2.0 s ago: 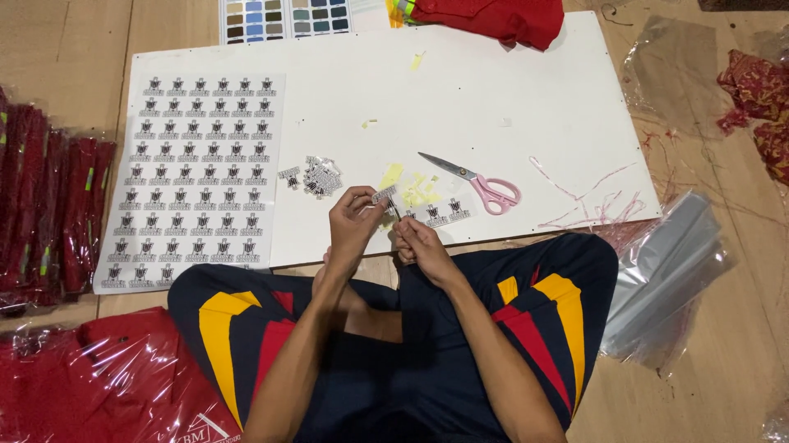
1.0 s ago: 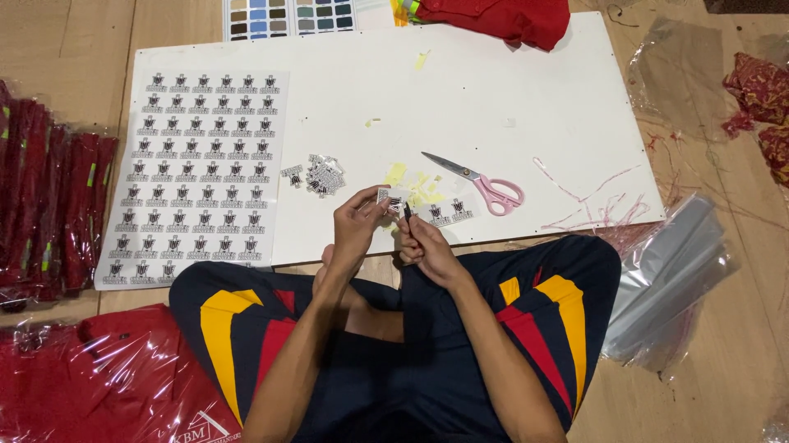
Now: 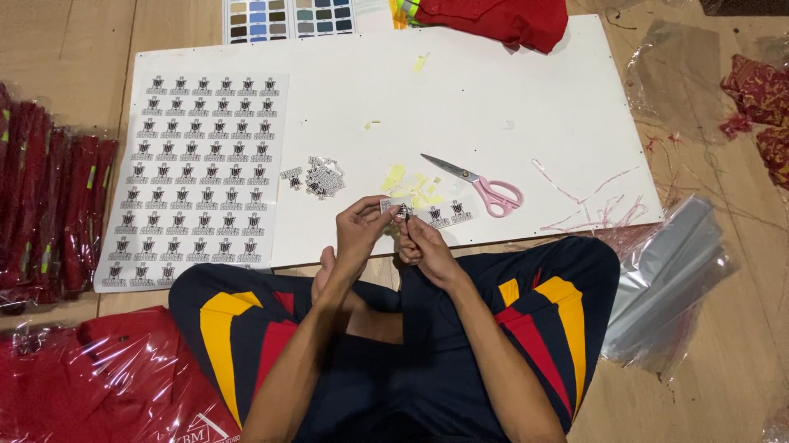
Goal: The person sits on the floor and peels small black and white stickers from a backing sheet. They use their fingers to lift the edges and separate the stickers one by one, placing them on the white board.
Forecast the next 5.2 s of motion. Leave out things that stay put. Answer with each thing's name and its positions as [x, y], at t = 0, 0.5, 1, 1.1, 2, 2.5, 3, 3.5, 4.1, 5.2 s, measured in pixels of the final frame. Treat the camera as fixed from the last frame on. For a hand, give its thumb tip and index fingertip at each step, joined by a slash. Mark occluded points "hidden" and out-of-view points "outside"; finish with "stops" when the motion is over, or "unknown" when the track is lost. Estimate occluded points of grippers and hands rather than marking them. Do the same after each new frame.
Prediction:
small black thread snips: [406, 217] [407, 219] [407, 219] [407, 219] [406, 219] [406, 220] [407, 218] [407, 217] [423, 214] [423, 217]

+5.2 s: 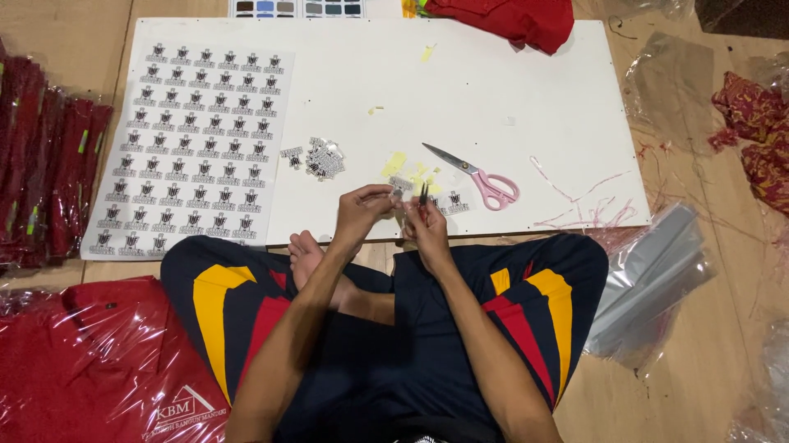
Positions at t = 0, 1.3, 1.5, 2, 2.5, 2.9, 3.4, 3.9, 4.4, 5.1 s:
small black thread snips: [423, 198] [403, 206] stops
right hand: [408, 205]/[408, 203] [408, 208]/[398, 219] stops

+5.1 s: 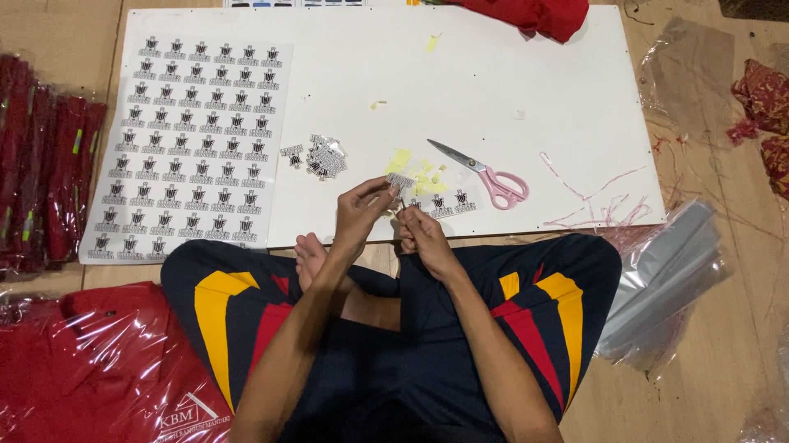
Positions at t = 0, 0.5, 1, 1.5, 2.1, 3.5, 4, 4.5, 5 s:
left hand: [397, 191]/[392, 179] [396, 194]/[391, 191] [398, 195]/[391, 191] [398, 195]/[392, 190] [397, 196]/[391, 191] [401, 198]/[396, 194] [400, 198]/[396, 195] [401, 198]/[396, 195] [405, 202]/[400, 181]

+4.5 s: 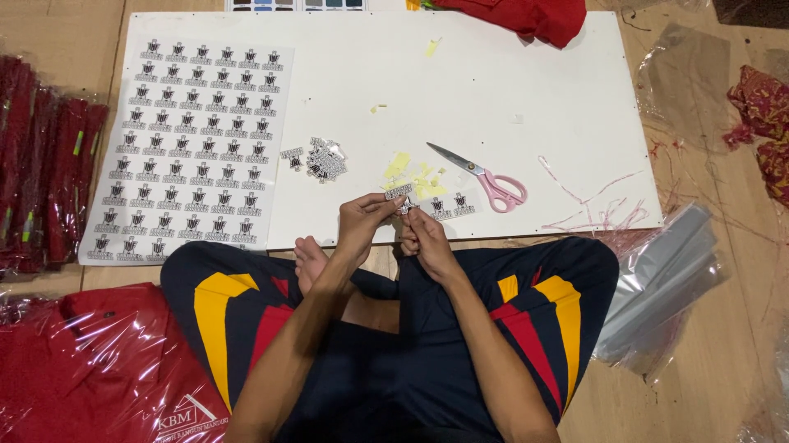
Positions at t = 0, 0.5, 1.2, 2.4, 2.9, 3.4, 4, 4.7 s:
small black and white logo sticker: [401, 196] [397, 199] [404, 204] [407, 209] stops

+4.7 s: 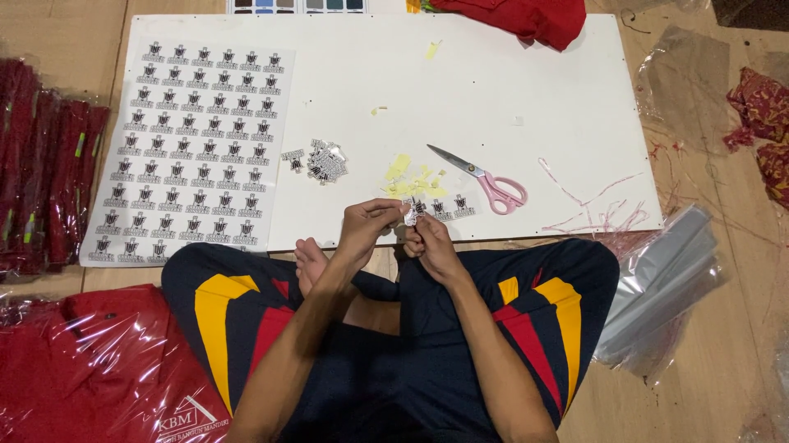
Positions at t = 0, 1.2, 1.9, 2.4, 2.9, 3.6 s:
small black and white logo sticker: [413, 213] [391, 198] stops
left hand: [405, 209]/[403, 204] [398, 198]/[395, 189] stops
right hand: [417, 215]/[413, 226] [420, 208]/[404, 208] [413, 212]/[402, 220] stops

